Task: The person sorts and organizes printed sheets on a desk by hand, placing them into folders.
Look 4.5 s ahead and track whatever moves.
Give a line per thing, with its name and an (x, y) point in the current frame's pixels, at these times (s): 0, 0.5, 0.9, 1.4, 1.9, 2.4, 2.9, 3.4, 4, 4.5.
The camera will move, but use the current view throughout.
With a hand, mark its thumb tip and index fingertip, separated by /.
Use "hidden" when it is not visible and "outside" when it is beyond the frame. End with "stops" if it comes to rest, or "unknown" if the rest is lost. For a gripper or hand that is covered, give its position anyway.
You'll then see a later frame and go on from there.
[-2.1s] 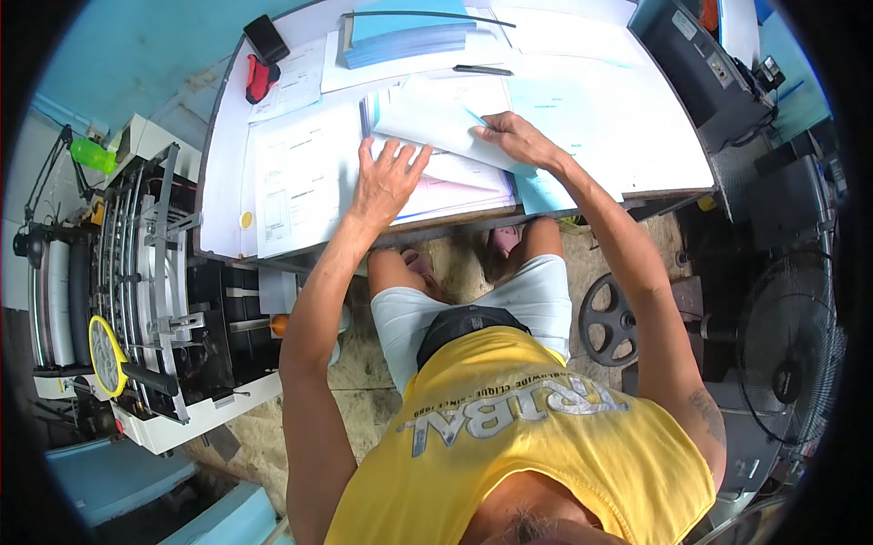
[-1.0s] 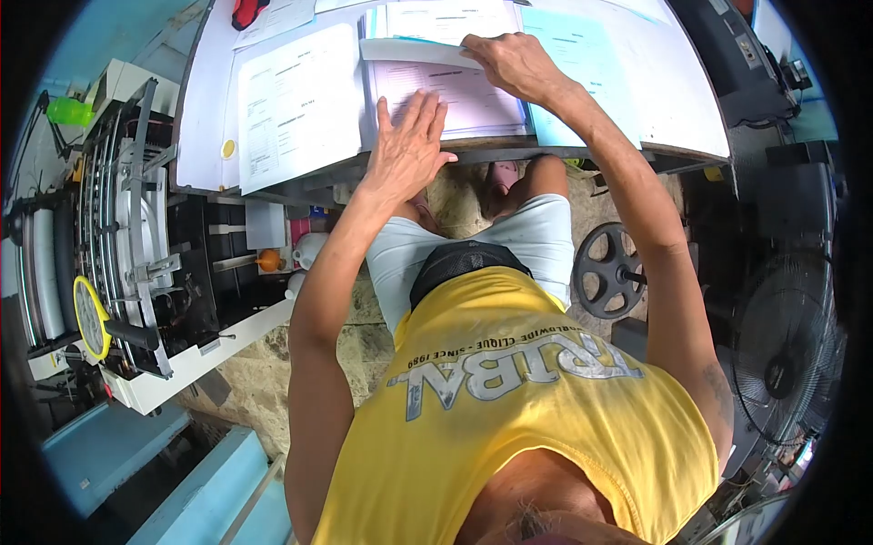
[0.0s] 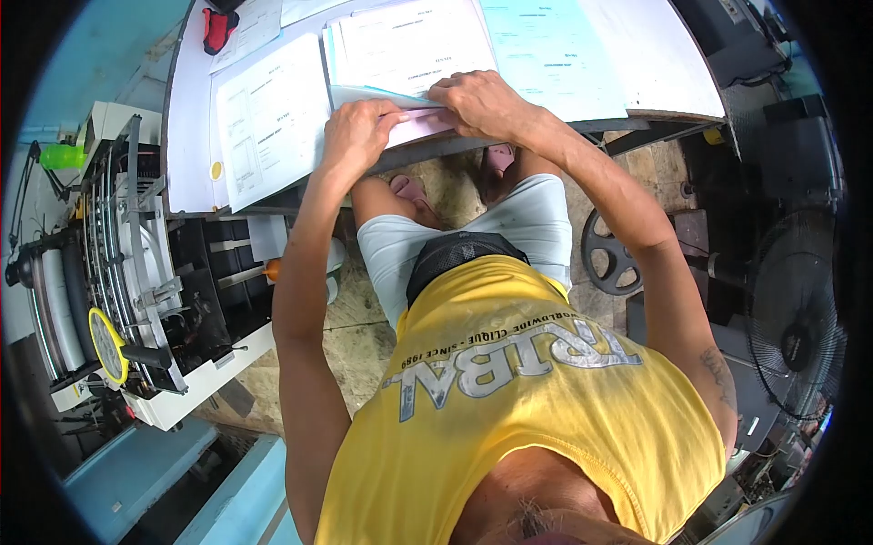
bundle of white, pink and blue sheets: (409, 52) (408, 36) (541, 21) (552, 43) (547, 36) (574, 4) (419, 5) (413, 48) (534, 27) (557, 52)
white printed sheet: (270, 120) (270, 120) (270, 120) (270, 120) (274, 120) (318, 76) (409, 68) hidden hidden hidden
left hand: (398, 118)/(396, 116) (516, 145)/(520, 126) (537, 120)/(538, 115) (553, 103)/(549, 77) (263, 202)/(260, 183) (339, 120)/(373, 83) (414, 134)/(413, 123) (433, 117)/(430, 103) (531, 123)/(533, 115) (506, 124)/(504, 102)
right hand: (439, 116)/(443, 98) (444, 44)/(435, 39) (600, 56)/(578, 42) (603, 102)/(590, 81) (609, 72)/(606, 61) (621, 39)/(616, 34) (489, 33)/(471, 17) (450, 95)/(438, 79) (606, 57)/(581, 43) (602, 118)/(589, 98)

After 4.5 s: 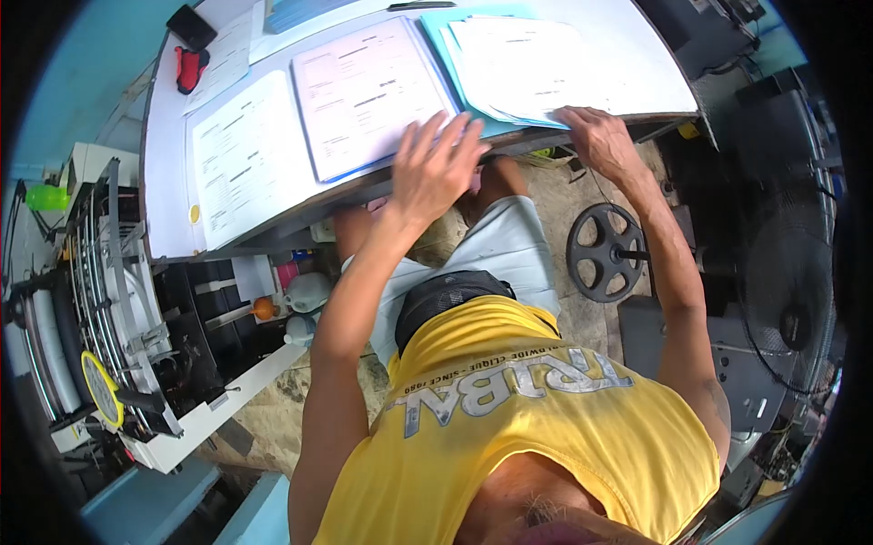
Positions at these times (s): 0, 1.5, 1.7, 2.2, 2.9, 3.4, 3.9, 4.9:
bundle of white, pink and blue sheets: (521, 68) (411, 31) (359, 86) (349, 87) (511, 66) (514, 73) (514, 60) (365, 85)
white printed sheet: (250, 157) (367, 106) (396, 162) hidden hidden hidden hidden hidden
white printed sheet: hidden (247, 160) (247, 160) (247, 160) (247, 160) (247, 160) (249, 145) (389, 146)
left hand: (474, 149)/(470, 127) (373, 175)/(378, 161) (371, 179)/(375, 167) (480, 191)/(488, 168) (510, 134)/(504, 132) (275, 220)/(247, 193) (229, 196)/(222, 168) (379, 166)/(381, 156)
right hand: (573, 130)/(557, 111) (455, 43)/(441, 31) (400, 119)/(393, 107) (396, 92)/(390, 85) (572, 133)/(552, 109) (573, 127)/(555, 109) (584, 110)/(574, 93) (410, 108)/(402, 103)

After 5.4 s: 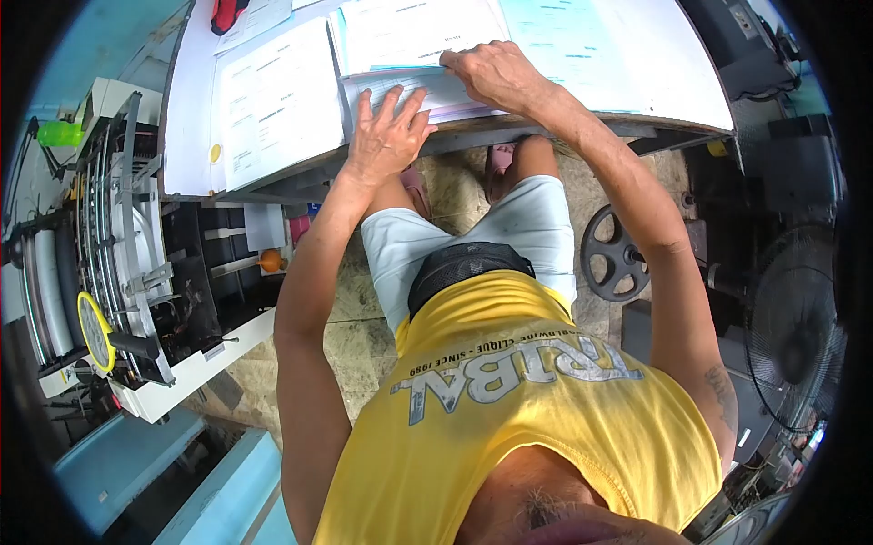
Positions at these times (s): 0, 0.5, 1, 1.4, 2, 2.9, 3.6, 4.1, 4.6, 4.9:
bundle of white, pink and blue sheets: (416, 34) (414, 53) (416, 56) (411, 41) (574, 53) (570, 44) (573, 43) (584, 42) (534, 18) (410, 45)
white printed sheet: (280, 104) (280, 104) (280, 104) (280, 104) (280, 104) (280, 104) (272, 103) (379, 43) (424, 56) (436, 105)
left hand: (428, 123)/(420, 111) (420, 123)/(418, 121) (425, 122)/(422, 123) (511, 145)/(513, 128) (558, 120)/(562, 115) (273, 189)/(264, 172) (220, 150)/(220, 151) (397, 85)/(420, 69) (418, 120)/(426, 106) (421, 121)/(421, 117)
right hand: (468, 70)/(450, 60) (453, 105)/(454, 87) (457, 112)/(455, 99) (456, 65)/(459, 56) (624, 108)/(613, 90) (624, 112)/(612, 96) (625, 111)/(613, 95) (635, 96)/(631, 85) (556, 21)/(542, 0) (467, 77)/(451, 66)

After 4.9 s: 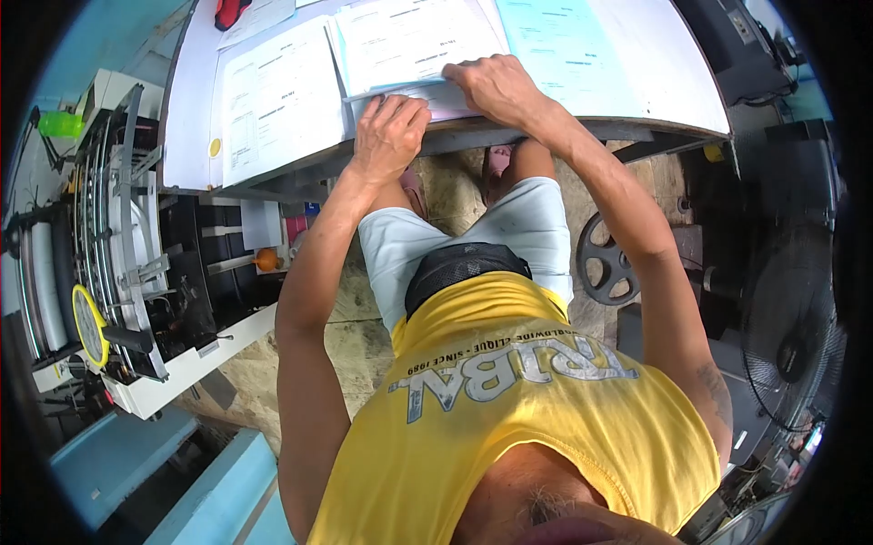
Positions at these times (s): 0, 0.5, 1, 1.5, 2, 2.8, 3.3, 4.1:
bundle of white, pink and blue sheets: (412, 44) (418, 43) (423, 30) (465, 12) (574, 54) (571, 38) (573, 42) (576, 45)
white printed sheet: (280, 104) (280, 104) (280, 104) (280, 104) (280, 104) (280, 104) (278, 108) (268, 68)
left hand: (422, 118)/(421, 114) (409, 103)/(409, 99) (420, 88)/(420, 76) (552, 123)/(562, 102) (570, 118)/(562, 114) (404, 99)/(382, 64) (253, 195)/(255, 178) (229, 105)/(227, 80)
right hand: (468, 76)/(452, 65) (465, 97)/(457, 81) (466, 81)/(457, 68) (549, 8)/outside (619, 125)/(608, 102) (628, 103)/(629, 99) (628, 104)/(630, 100) (631, 106)/(632, 93)

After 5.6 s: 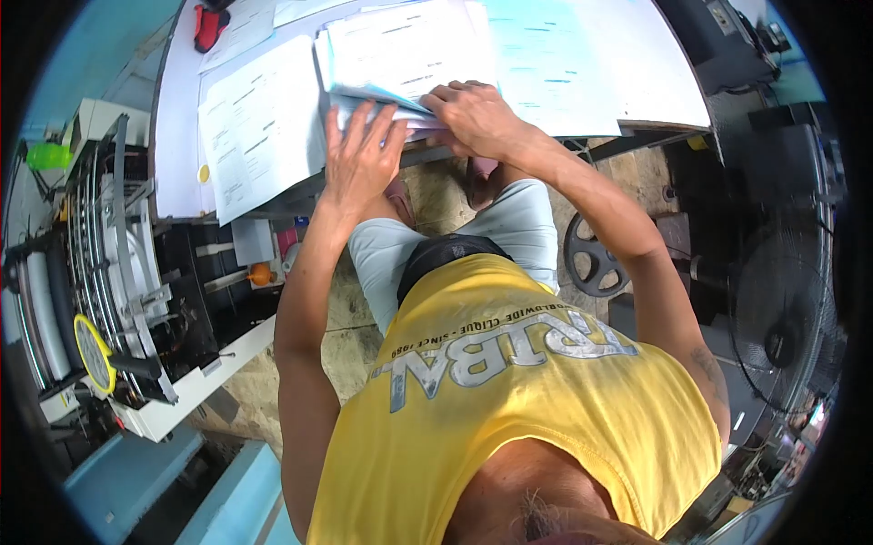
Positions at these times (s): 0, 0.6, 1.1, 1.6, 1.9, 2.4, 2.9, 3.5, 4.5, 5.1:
bundle of white, pink and blue sheets: (406, 54) (514, 22) (537, 51) (539, 48) (543, 48) (567, 35) (392, 58) (394, 70) (505, 2) (538, 57)
white printed sheet: (262, 129) (262, 129) (262, 129) (253, 136) (276, 109) (405, 58) (402, 126) hidden hidden hidden
left hand: (404, 137)/(401, 123) (522, 140)/(524, 129) (526, 120)/(533, 105) (244, 219)/(242, 199) (260, 144)/(260, 105) (416, 136)/(407, 113) (401, 151)/(401, 140) (399, 139)/(392, 135) (524, 131)/(517, 92) (543, 124)/(534, 122)
right hand: (438, 118)/(435, 102) (587, 54)/(563, 39) (587, 124)/(574, 101) (588, 109)/(579, 96) (595, 97)/(593, 88) (592, 50)/(591, 40) (441, 94)/(425, 84) (428, 127)/(424, 110) (591, 21)/(570, 7) (573, 127)/(571, 108)

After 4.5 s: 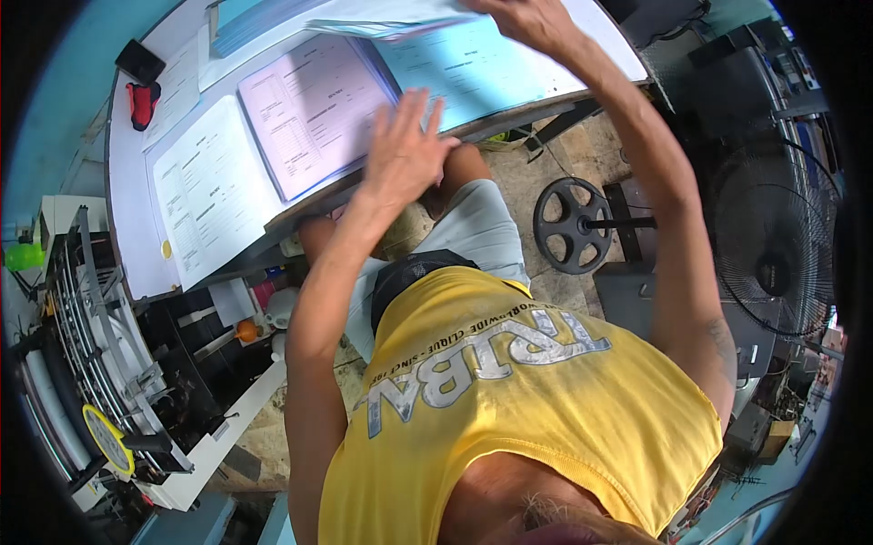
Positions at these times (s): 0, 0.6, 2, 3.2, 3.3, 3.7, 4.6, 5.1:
bundle of white, pink and blue sheets: (396, 16) (447, 60) (449, 57) (315, 114) (317, 115) (317, 107) (461, 70) (472, 55)
white printed sheet: (211, 188) (211, 188) (202, 197) (360, 162) (350, 164) hidden hidden hidden
left hand: (447, 138)/(432, 101) (467, 125)/(458, 125) (163, 251)/(159, 249) (350, 185)/(348, 174) (341, 188)/(338, 177) (331, 174)/(331, 161) (462, 136)/(460, 132) (460, 111)/(453, 85)
right hand: (486, 9)/(461, 1) (499, 120)/(492, 101) (507, 98)/(494, 88) (359, 125)/(347, 119) (367, 139)/(352, 130) (362, 138)/(349, 127) (524, 120)/(500, 97) (525, 94)/(519, 77)

